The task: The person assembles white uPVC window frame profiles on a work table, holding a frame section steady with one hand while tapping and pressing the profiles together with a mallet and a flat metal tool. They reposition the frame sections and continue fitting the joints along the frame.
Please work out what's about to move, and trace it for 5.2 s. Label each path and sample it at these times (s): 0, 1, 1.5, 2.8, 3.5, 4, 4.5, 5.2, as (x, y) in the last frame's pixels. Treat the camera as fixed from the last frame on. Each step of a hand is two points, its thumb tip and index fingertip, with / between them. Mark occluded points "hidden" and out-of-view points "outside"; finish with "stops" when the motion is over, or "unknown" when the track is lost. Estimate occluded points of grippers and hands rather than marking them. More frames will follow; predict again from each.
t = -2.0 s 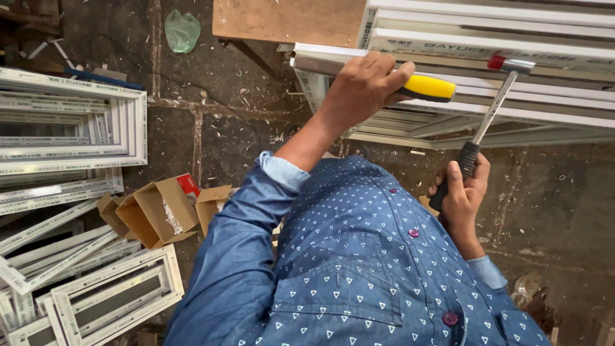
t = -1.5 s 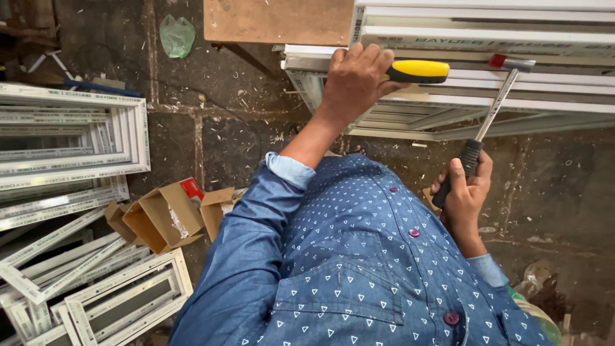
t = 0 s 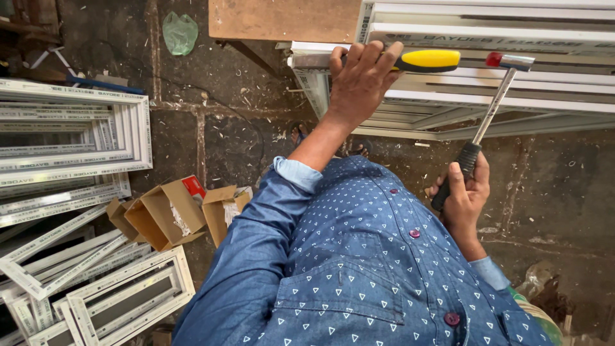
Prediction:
chisel with yellow and black handle: (382, 62) (382, 58) (383, 58) (384, 60) (379, 62) (380, 59) (375, 55) (371, 50)
red-tipped mallet with black grip: (484, 127) (477, 132) (478, 133) (511, 141) (456, 135) (518, 137) (450, 131) (445, 127)
long white uPVC window frame: (452, 67) (464, 60) (464, 60) (464, 63) (460, 60) (468, 61) (474, 52) (475, 43)
left hand: (400, 74)/(399, 43) (399, 71)/(398, 41) (401, 71)/(399, 42) (400, 72)/(394, 43) (397, 75)/(390, 47) (395, 71)/(388, 44) (391, 69)/(384, 43) (388, 63)/(380, 36)
right hand: (454, 166)/(470, 147) (449, 169)/(464, 150) (450, 171)/(465, 151) (458, 171)/(470, 156) (443, 172)/(453, 157) (470, 169)/(482, 156) (443, 167)/(450, 155) (430, 164)/(442, 154)

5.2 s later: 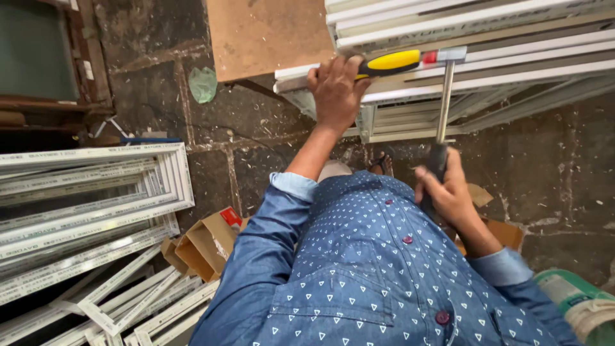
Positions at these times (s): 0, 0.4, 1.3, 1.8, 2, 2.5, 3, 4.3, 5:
chisel with yellow and black handle: (356, 71) (350, 65) (371, 78) (366, 66) (366, 71) (365, 68) (368, 75) (367, 69) (370, 77)
red-tipped mallet with black grip: (443, 129) (443, 128) (499, 105) (495, 120) (485, 119) (470, 127) (472, 129) (494, 115) (485, 121)
long white uPVC window frame: (452, 45) (445, 48) (439, 51) (439, 51) (437, 53) (434, 56) (436, 63) (432, 70) (434, 80)
shorter white uPVC window frame: (488, 72) (488, 72) (488, 72) (488, 72) (488, 72) (488, 72) (488, 72) (488, 72) (479, 102)
left hand: (374, 79)/(361, 58) (368, 79)/(356, 56) (375, 86)/(385, 62) (367, 75)/(382, 50) (375, 82)/(378, 55) (374, 82)/(378, 55) (375, 89)/(376, 61) (379, 79)/(367, 55) (378, 88)/(373, 61)
right hand: (435, 167)/(446, 155) (432, 163)/(443, 144) (461, 146)/(478, 131) (455, 155)/(472, 142) (444, 155)/(464, 143) (430, 158)/(448, 149) (431, 162)/(452, 151) (455, 156)/(475, 141) (450, 159)/(470, 144)

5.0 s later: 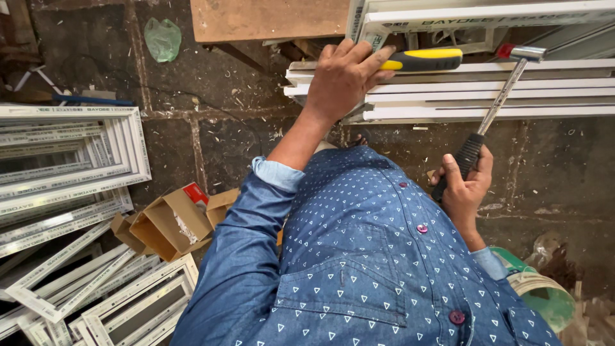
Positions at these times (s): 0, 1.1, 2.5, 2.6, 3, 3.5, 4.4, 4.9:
chisel with yellow and black handle: (384, 62) (381, 55) (379, 53) (377, 54) (378, 53) (376, 52) (384, 58) (384, 57)
red-tipped mallet with black grip: (488, 121) (493, 118) (480, 127) (507, 123) (535, 120) (562, 117) (504, 111) (508, 109)
shorter white uPVC window frame: (492, 103) (498, 95) (498, 95) (498, 95) (498, 95) (498, 95) (497, 125) (497, 116)
left hand: (391, 75)/(391, 44) (376, 68)/(373, 40) (374, 68)/(369, 40) (373, 69)/(368, 41) (374, 69)/(367, 43) (373, 66)/(361, 45) (384, 72)/(362, 52) (385, 73)/(362, 55)
right hand: (448, 156)/(469, 142) (452, 155)/(474, 140) (457, 170)/(472, 144) (472, 166)/(487, 143) (488, 157)/(496, 139) (490, 147)/(515, 135) (457, 150)/(479, 135) (461, 149)/(486, 132)

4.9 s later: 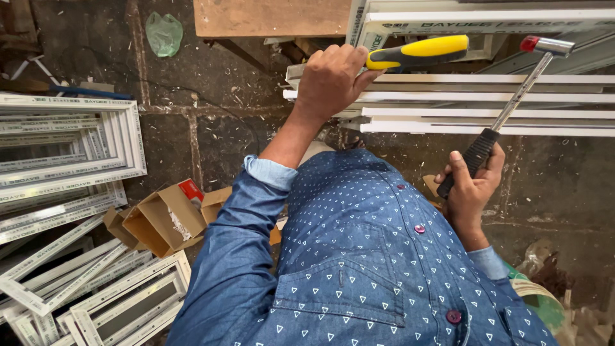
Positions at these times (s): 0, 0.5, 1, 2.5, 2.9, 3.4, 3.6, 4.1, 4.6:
chisel with yellow and black handle: (382, 59) (381, 56) (380, 57) (378, 54) (379, 57) (369, 54) (374, 46) (382, 45) (382, 39)
red-tipped mallet with black grip: (504, 115) (501, 113) (500, 112) (500, 113) (532, 120) (599, 147) (561, 119) (511, 115) (486, 123)
long white uPVC window frame: (454, 87) (455, 85) (456, 91) (456, 79) (456, 82) (450, 76) (453, 73) (454, 72) (457, 69)
shorter white uPVC window frame: (492, 121) (492, 113) (493, 119) (496, 104) stops
left hand: (382, 74)/(361, 55) (381, 69)/(361, 50) (379, 73)/(365, 50) (376, 69)/(359, 50) (376, 71)/(359, 53) (365, 67)/(349, 51) (373, 62)/(357, 43) (382, 58)/(359, 44) (380, 53)/(361, 36)
right hand: (455, 153)/(480, 138) (451, 152)/(479, 136) (450, 150)/(478, 133) (457, 157)/(482, 135) (489, 162)/(501, 144) (531, 160)/(556, 152) (498, 151)/(523, 143) (464, 154)/(485, 140) (447, 164)/(467, 146)

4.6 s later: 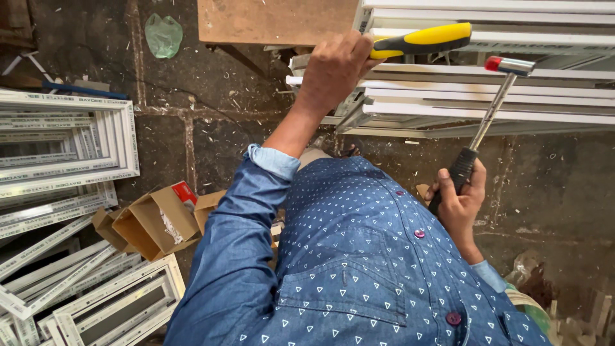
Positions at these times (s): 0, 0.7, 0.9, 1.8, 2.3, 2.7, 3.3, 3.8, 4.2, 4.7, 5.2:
chisel with yellow and black handle: (384, 48) (377, 43) (376, 45) (377, 40) (381, 48) (381, 47) (380, 48) (381, 49) (381, 48) (372, 34) (389, 53)
red-tipped mallet with black grip: (481, 133) (481, 125) (594, 119) (486, 117) (486, 116) (485, 118) (488, 116) (484, 118) (605, 158) (559, 93) (478, 43)
long white uPVC window frame: (455, 79) (457, 81) (454, 81) (452, 85) (453, 87) (453, 86) (452, 83) (452, 82) (451, 83) (448, 69) (447, 70)
left hand: (381, 61)/(364, 44) (378, 56)/(356, 43) (375, 61)/(353, 50) (377, 54)/(355, 41) (382, 62)/(362, 45) (381, 63)/(360, 42) (381, 64)/(358, 48) (382, 62)/(361, 46) (382, 59)/(361, 42) (375, 49)/(353, 35) (384, 66)/(369, 48)
right hand: (443, 172)/(463, 155) (463, 163)/(477, 147) (525, 145)/(545, 137) (450, 156)/(465, 142) (450, 155)/(465, 141) (449, 156)/(466, 141) (451, 156)/(468, 140) (446, 159)/(467, 140) (520, 157)/(553, 135) (500, 132)/(526, 120) (448, 96)/(468, 74)

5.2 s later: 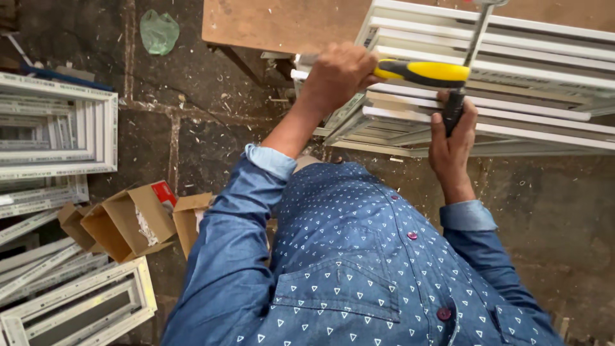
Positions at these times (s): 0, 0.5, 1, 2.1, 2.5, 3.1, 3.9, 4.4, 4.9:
chisel with yellow and black handle: (386, 68) (388, 49) (388, 49) (384, 48) (383, 39) (376, 36) (382, 47) (383, 46) (380, 42)
red-tipped mallet with black grip: (467, 67) (477, 66) (473, 67) (469, 64) (487, 72) (469, 115) (475, 120) (461, 125) outside
left hand: (381, 80)/(369, 61) (387, 63)/(374, 39) (387, 63)/(372, 39) (384, 61)/(368, 38) (384, 54)/(364, 34) (378, 51)/(356, 42) (383, 60)/(363, 45) (383, 59)/(362, 43) (380, 55)/(355, 45)
right hand: (437, 113)/(456, 94) (442, 112)/(458, 95) (440, 111)/(457, 95) (438, 112)/(455, 93) (450, 118)/(468, 101) (477, 153)/(487, 147) (453, 157)/(455, 142) (443, 162)/(443, 146) (577, 141)/(552, 141)

